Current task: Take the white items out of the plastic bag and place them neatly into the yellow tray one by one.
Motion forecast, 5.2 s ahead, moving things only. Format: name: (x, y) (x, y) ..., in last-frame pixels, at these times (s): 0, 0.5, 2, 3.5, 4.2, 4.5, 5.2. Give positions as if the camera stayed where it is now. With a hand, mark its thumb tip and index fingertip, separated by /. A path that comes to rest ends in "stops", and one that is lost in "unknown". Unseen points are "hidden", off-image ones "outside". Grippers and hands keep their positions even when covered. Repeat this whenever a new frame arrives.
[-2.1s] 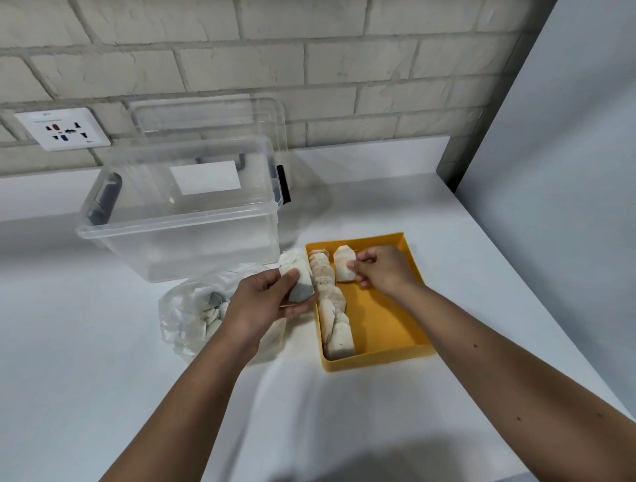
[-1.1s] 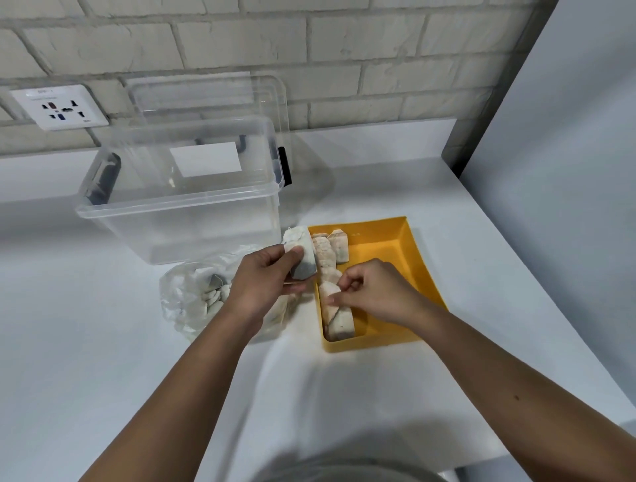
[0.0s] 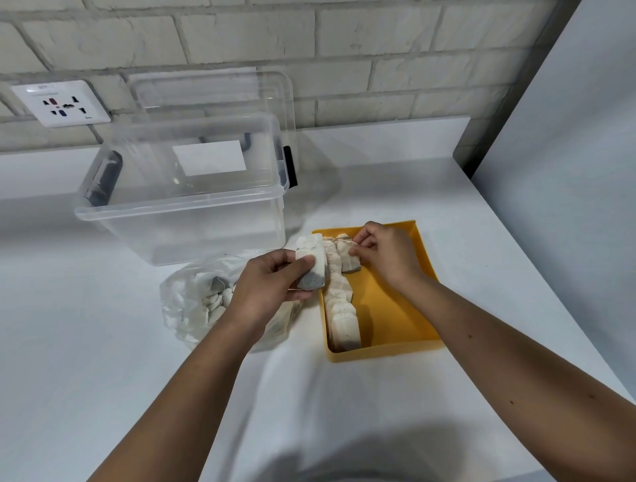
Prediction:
small stack of white tea bags: (311, 261) (319, 260) (317, 251) (354, 269) hidden hidden hidden
left hand: (310, 259)/(309, 268) (322, 260)/(313, 266) (312, 250)/(310, 255) (300, 243)/(302, 243) (204, 267)/(209, 262) (220, 305)/(225, 293) (219, 299)/(226, 295)
right hand: (349, 251)/(356, 245) (337, 252)/(341, 248) (363, 249)/(364, 251) (357, 274)/(366, 272) (248, 274)/(247, 267) (255, 295)/(249, 290) (241, 287)/(241, 281)

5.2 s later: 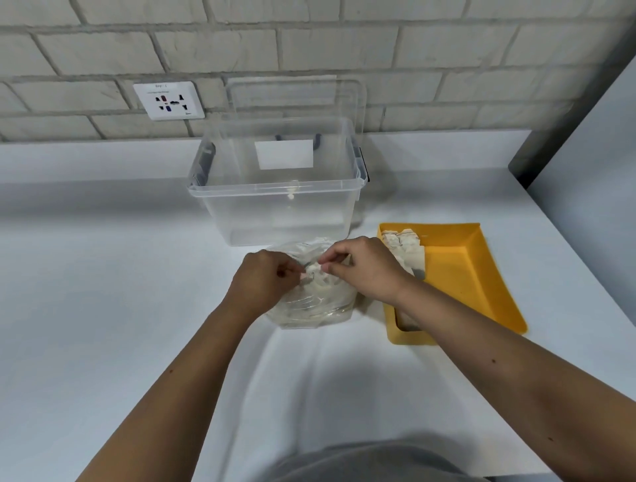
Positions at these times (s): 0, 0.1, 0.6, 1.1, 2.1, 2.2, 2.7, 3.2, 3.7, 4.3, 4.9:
small stack of white tea bags: hidden hidden (292, 253) (278, 251) (288, 253) (278, 250) (273, 249) (299, 249) (279, 245) (279, 245) (309, 246)
left hand: (298, 275)/(304, 272) (300, 264)/(305, 262) (290, 251)/(287, 261) (271, 249)/(271, 261) (284, 253)/(287, 254) (272, 249)/(274, 250) (266, 247)/(269, 250) (288, 245)/(296, 250) (274, 249)/(275, 250) (274, 246)/(275, 249) (305, 245)/(309, 249)
right hand: (321, 265)/(320, 261) (319, 255)/(314, 249) (306, 243)/(307, 249) (284, 295)/(290, 293) (300, 246)/(307, 251) (299, 263)/(302, 267) (290, 284)/(289, 278) (310, 232)/(316, 237) (297, 250)/(308, 264) (281, 294)/(300, 290) (326, 255)/(323, 253)

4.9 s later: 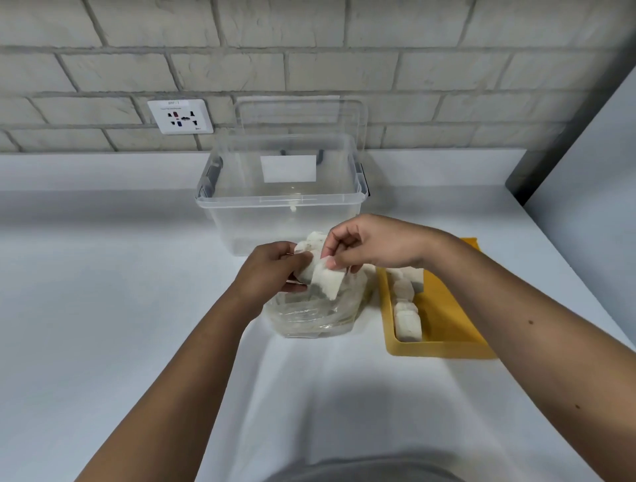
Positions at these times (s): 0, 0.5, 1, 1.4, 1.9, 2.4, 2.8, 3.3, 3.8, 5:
small stack of white tea bags: (310, 256) (339, 263) (367, 254) (387, 255) (379, 250) (367, 252) (368, 254) (396, 257) (370, 251) (381, 256)
white tea bag: hidden hidden hidden (412, 249) (433, 240) (419, 283) (415, 281) (429, 284) hidden hidden
left hand: (307, 256)/(310, 260) (343, 264)/(345, 262) (367, 257)/(368, 253) (395, 256)/(397, 257) (385, 250)/(386, 252) (373, 252)/(374, 255) (375, 255)/(376, 259) (403, 259)/(402, 261) (377, 250)/(381, 256) (387, 250)/(391, 260)
right hand: (327, 266)/(324, 263) (344, 247)/(346, 242) (376, 261)/(388, 265) (411, 248)/(415, 255) (439, 242)/(437, 248) (419, 287)/(427, 284) (411, 284)/(423, 280) (414, 263)/(419, 263) (431, 289)/(434, 291) (446, 254)/(447, 257)

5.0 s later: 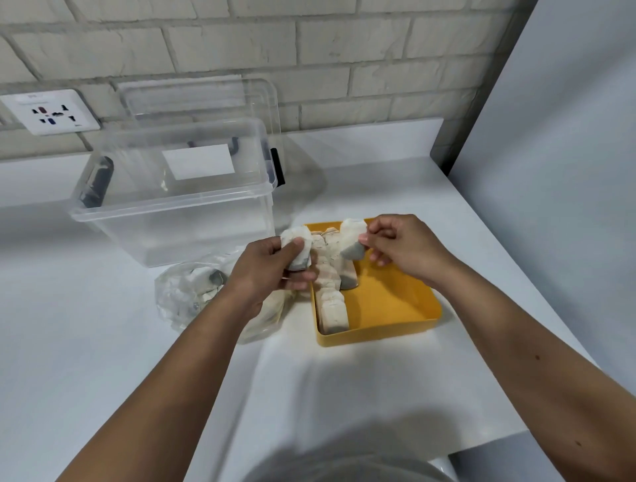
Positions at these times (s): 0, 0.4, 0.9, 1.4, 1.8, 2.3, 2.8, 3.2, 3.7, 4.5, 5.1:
small stack of white tea bags: (296, 248) (294, 248) (300, 250) (314, 244) (295, 241) (301, 245) (328, 250) (356, 287) (352, 287) hidden hidden
white tea bag: (353, 238) (349, 279) (348, 276) (347, 276) (347, 276) hidden hidden hidden hidden hidden hidden
white tea bag: hidden hidden hidden hidden (359, 293) (348, 280) (350, 285) hidden hidden hidden hidden
left hand: (301, 241)/(309, 251) (290, 246)/(303, 253) (297, 248)/(302, 255) (312, 242)/(311, 244) (291, 236)/(293, 239) (295, 243)/(297, 247) (322, 245)/(322, 251) (291, 247)/(297, 245) (281, 246)/(285, 246) (223, 278)/(226, 272) (246, 313)/(244, 297)
right hand: (362, 238)/(364, 239) (353, 275)/(359, 277) (351, 268)/(359, 269) (335, 240)/(344, 241) (363, 289)/(370, 286) (349, 274)/(357, 271) (335, 258)/(336, 247) (360, 288)/(366, 284) (352, 289)/(363, 284) (247, 283)/(241, 275) (252, 306)/(249, 285)

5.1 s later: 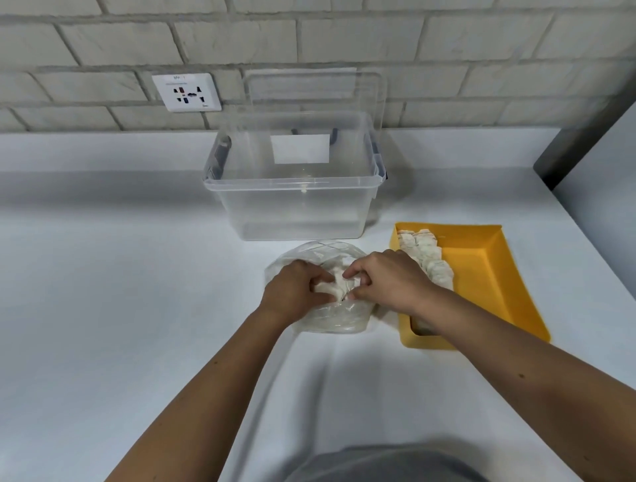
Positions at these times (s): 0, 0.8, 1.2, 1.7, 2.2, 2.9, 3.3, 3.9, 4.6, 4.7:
small stack of white tea bags: hidden (302, 254) (303, 253) (311, 267) (300, 255) (304, 251) (305, 260) (311, 256) (297, 249) (297, 249)
left hand: (334, 298)/(332, 282) (293, 250)/(294, 241) (300, 240)/(302, 238) (319, 245)/(326, 258) (294, 251)/(294, 248) (297, 247)/(300, 247) (300, 247)/(302, 253) (308, 258)/(306, 253) (295, 250)/(296, 249) (294, 249)/(294, 250)
right hand: (345, 292)/(342, 272) (330, 279)/(340, 263) (333, 278)/(340, 276) (325, 251)/(330, 246) (323, 273)/(324, 277) (309, 295)/(329, 287) (322, 266)/(320, 260) (319, 242)/(324, 241) (312, 279)/(306, 268) (309, 274)/(307, 268)

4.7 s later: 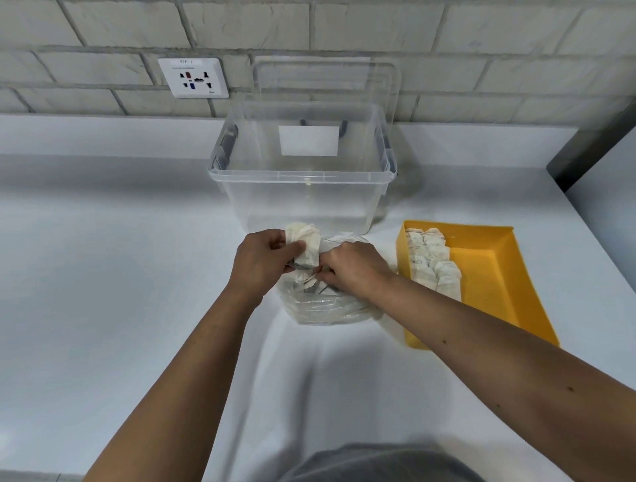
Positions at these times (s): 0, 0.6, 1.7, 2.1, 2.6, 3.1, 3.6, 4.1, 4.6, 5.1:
small stack of white tea bags: (303, 244) (328, 257) (293, 238) (296, 237) (380, 245) (407, 261) (417, 266) (434, 267) (412, 260) (418, 265)
white tea bag: hidden hidden hidden hidden (453, 252) (456, 309) (451, 304) (470, 310) hidden hidden
white tea bag: hidden hidden hidden hidden hidden hidden hidden (450, 275) (459, 313) (452, 311)
left hand: (300, 244)/(300, 245) (315, 245)/(317, 257) (290, 240)/(292, 237) (294, 238)/(295, 235) (376, 245)/(378, 246) (402, 261)/(396, 266) (414, 266)/(414, 270) (435, 266)/(436, 268) (411, 254)/(408, 267) (412, 258)/(412, 272)
right hand: (314, 270)/(312, 264) (334, 236)/(335, 237) (312, 275)/(306, 266) (314, 263)/(315, 258) (465, 249)/(470, 247) (459, 298)/(465, 296) (454, 290)/(461, 278) (456, 266)/(467, 266) (465, 310)/(471, 307) (457, 311)/(465, 305)

